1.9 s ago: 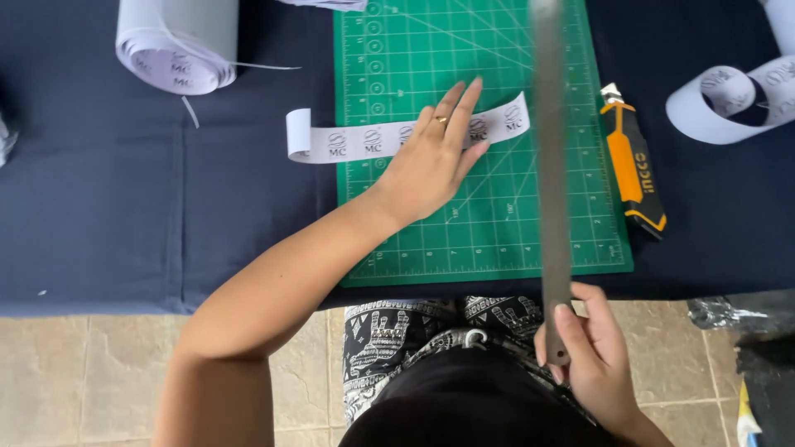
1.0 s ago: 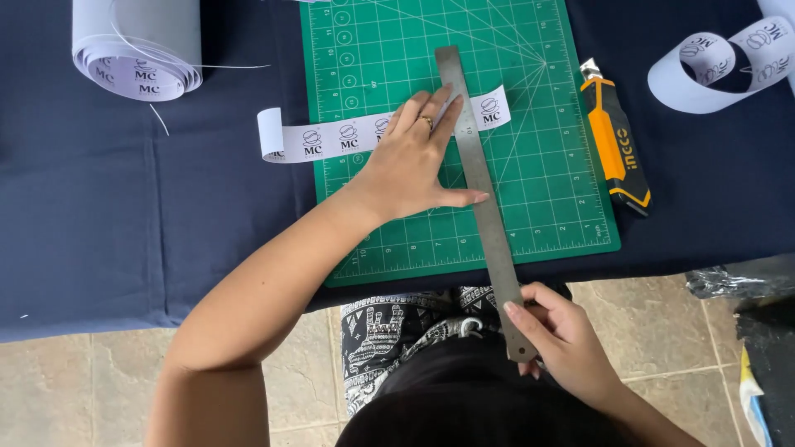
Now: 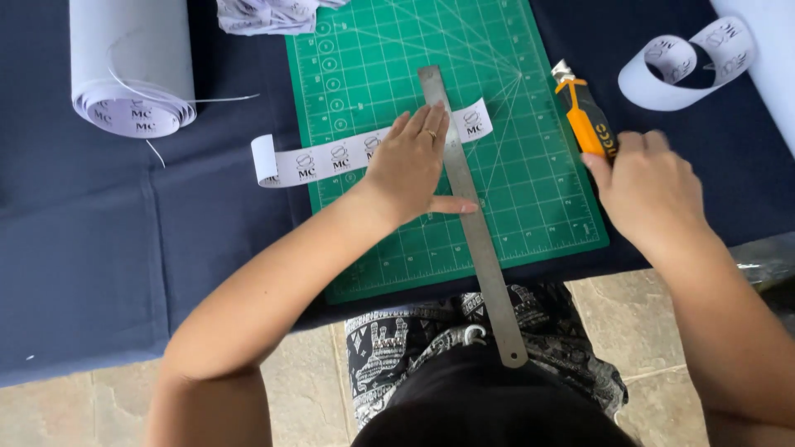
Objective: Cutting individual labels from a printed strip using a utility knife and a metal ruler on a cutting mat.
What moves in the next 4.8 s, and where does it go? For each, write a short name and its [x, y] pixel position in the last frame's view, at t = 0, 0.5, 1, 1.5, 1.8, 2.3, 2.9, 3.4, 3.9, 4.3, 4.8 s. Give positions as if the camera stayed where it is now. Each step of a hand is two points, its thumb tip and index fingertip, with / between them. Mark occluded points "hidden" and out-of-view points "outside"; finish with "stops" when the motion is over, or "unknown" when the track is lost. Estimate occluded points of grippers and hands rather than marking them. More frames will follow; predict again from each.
metal ruler: [471, 216] [471, 212] [472, 210] [471, 210] [470, 210] [473, 210] [471, 210] [460, 211] [441, 214] stops
orange and black utility knife: [594, 134] [585, 135] [549, 155] [493, 152] [490, 152] [488, 165] [521, 199] [501, 260] [494, 249] [507, 243] [508, 198]
short printed label strip: [373, 148] [373, 146] [374, 146] [372, 144] [372, 145] [374, 146] [357, 148] [357, 150] [363, 158] stops
left hand: [476, 212]/[446, 114] [476, 211]/[442, 113] [476, 211]/[442, 115] [475, 215]/[443, 113] [475, 216]/[442, 112] [476, 219]/[450, 112] [475, 208]/[439, 111] [458, 215]/[432, 128] [449, 225]/[405, 140] stops
right hand: [590, 158]/[631, 151] [567, 147]/[610, 131] [549, 162]/[551, 120] [493, 160]/[487, 120] [482, 174]/[478, 123] [486, 190]/[481, 135] [512, 230]/[531, 162] [492, 294]/[514, 270] [478, 292]/[497, 276] [490, 286]/[511, 276] [502, 230]/[522, 188]

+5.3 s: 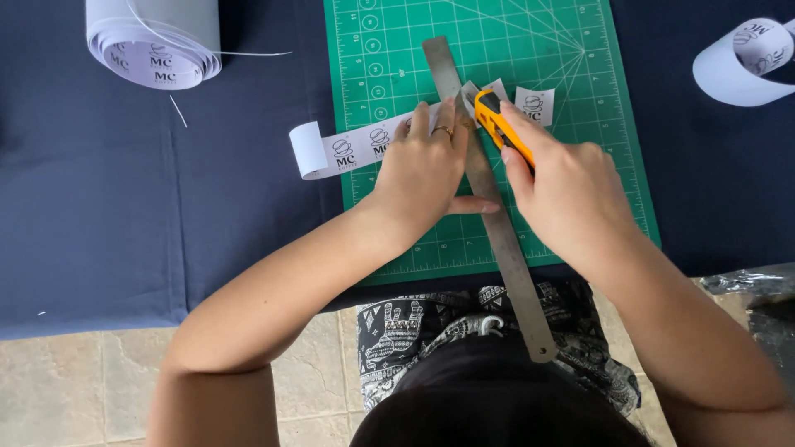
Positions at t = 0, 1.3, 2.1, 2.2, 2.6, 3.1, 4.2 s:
metal ruler: [488, 200] [488, 199] [532, 188] [532, 191] [505, 212] [497, 210] [503, 209]
orange and black utility knife: [507, 134] [542, 199] [562, 264] [568, 261] [550, 271] [566, 268] [573, 266]
short printed label strip: [399, 134] [384, 139] [434, 121] stops
left hand: [494, 212]/[454, 112] [498, 213]/[457, 112] [504, 147]/[486, 87] [447, 128]/[467, 103] [503, 159]/[483, 91] [504, 196]/[466, 109] [512, 196]/[472, 108]
right hand: [510, 153]/[504, 102] [544, 222]/[538, 163] [538, 309]/[589, 302] [539, 311]/[575, 296] [513, 327]/[523, 272] [526, 313]/[538, 263] [535, 310]/[542, 267]

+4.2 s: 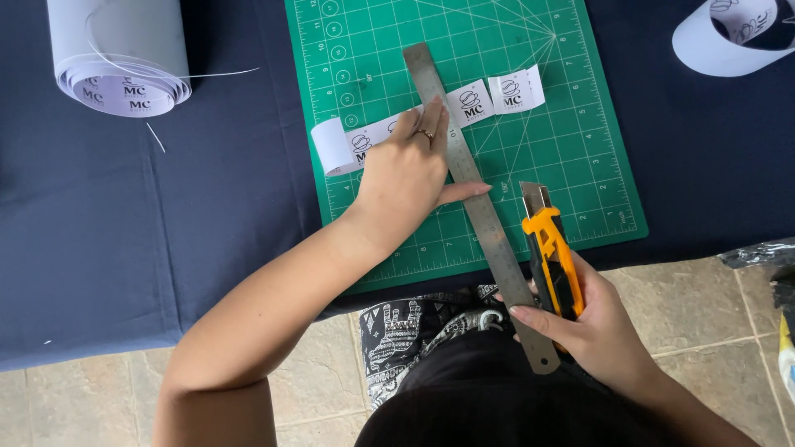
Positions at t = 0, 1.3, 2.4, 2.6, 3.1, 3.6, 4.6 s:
metal ruler: [478, 209] [479, 208] [476, 211] [477, 211] [456, 224] stops
orange and black utility knife: [553, 262] [484, 138] [560, 226] [538, 263] [506, 280] [513, 281] [537, 197]
short printed label strip: [402, 128] [398, 132] [376, 139] [374, 140] [388, 130] stops
left hand: [488, 194]/[437, 109] [487, 195]/[434, 109] [448, 165]/[426, 107] [418, 178]/[389, 133] [463, 206]/[418, 110] [449, 206]/[393, 129] [444, 206]/[398, 119]
right hand: [515, 310]/[523, 264] [482, 155]/[478, 108] [536, 276]/[583, 274] [519, 301]/[544, 292] [479, 324]/[487, 289] [482, 321]/[487, 288] [517, 233]/[535, 195]

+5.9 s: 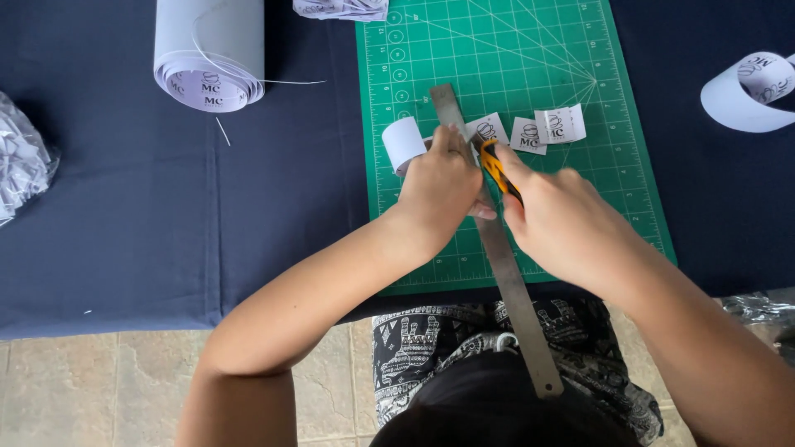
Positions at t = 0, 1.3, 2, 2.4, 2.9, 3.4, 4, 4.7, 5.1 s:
orange and black utility knife: [506, 178] [541, 309] [549, 307] [560, 300] [555, 302] [561, 293] [508, 147] stops
left hand: [489, 219]/[456, 142] [479, 180]/[460, 132] [489, 219]/[453, 126] [495, 213]/[456, 123] [493, 213]/[454, 121] [494, 213]/[454, 122] [496, 207]/[460, 124] [502, 210]/[460, 123] [506, 208]/[463, 126]
right hand: [508, 203]/[496, 147] [507, 362]/[514, 294] [517, 352]/[524, 299] [532, 349]/[536, 300] [529, 348]/[531, 305] [540, 337]/[543, 293] [508, 166]/[494, 118] [507, 164]/[493, 124] [507, 173]/[494, 132]

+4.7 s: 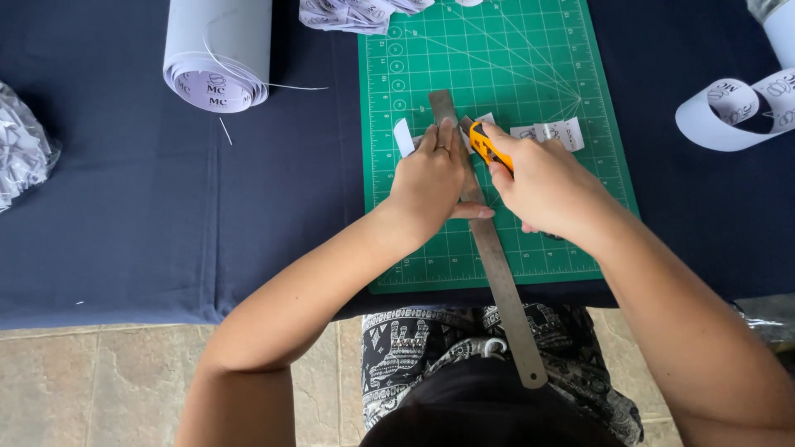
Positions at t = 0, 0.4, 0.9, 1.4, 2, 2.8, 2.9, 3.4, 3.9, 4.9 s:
metal ruler: [486, 238] [485, 239] [487, 238] [530, 259] [580, 242] [531, 222] [528, 239] [533, 245] stops
orange and black utility knife: [497, 154] [495, 159] [517, 206] [633, 236] [607, 303] [562, 313] [550, 311] stops
short printed label strip: [446, 140] [447, 142] [429, 144] [469, 161] [524, 143] [517, 145] [520, 150] [513, 147] stops
left hand: [493, 217]/[455, 133] [497, 215]/[457, 136] [490, 220]/[451, 137] [538, 238]/[508, 151] [554, 165]/[569, 118] [505, 199]/[502, 165] [502, 194]/[500, 168] [523, 204]/[511, 141] [531, 214]/[516, 139] [533, 218]/[515, 143]
right hand: [499, 171]/[486, 133] [498, 178]/[487, 141] [519, 224]/[504, 170] [594, 256]/[600, 221] [557, 335]/[588, 316] [534, 350]/[570, 330] [528, 346]/[556, 322] [532, 342]/[554, 311] [533, 345]/[556, 308] [539, 348]/[566, 327]

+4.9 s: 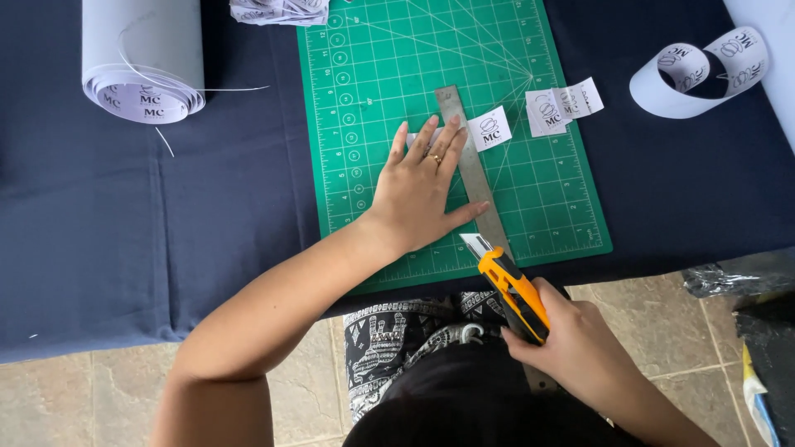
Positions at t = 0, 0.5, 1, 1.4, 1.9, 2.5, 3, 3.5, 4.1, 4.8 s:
metal ruler: [493, 238] [493, 239] [493, 239] [493, 243] [492, 239] [493, 238] [487, 237] [460, 246] stops
orange and black utility knife: [514, 296] [516, 300] [558, 253] [510, 155] [498, 157] [542, 212] [522, 277] [495, 284] [492, 284] [494, 268]
short printed label strip: [461, 137] [461, 140] [461, 139] [461, 140] [459, 139] [439, 145] [430, 142] [443, 147] stops
left hand: [488, 208]/[465, 132] [491, 212]/[463, 132] [490, 214]/[460, 134] [488, 215]/[461, 134] [490, 216]/[461, 132] [488, 214]/[460, 134] [421, 145]/[413, 142] [423, 151]/[420, 157] [456, 204]/[431, 133] [450, 207]/[430, 134]
right hand: [504, 337]/[529, 314] [504, 340]/[529, 317] [546, 296]/[566, 278] [509, 176]/[505, 117] [500, 181]/[494, 122] [534, 244]/[542, 168] [499, 331]/[520, 289] [468, 336]/[477, 295] [467, 336]/[475, 300] [478, 311]/[492, 283]

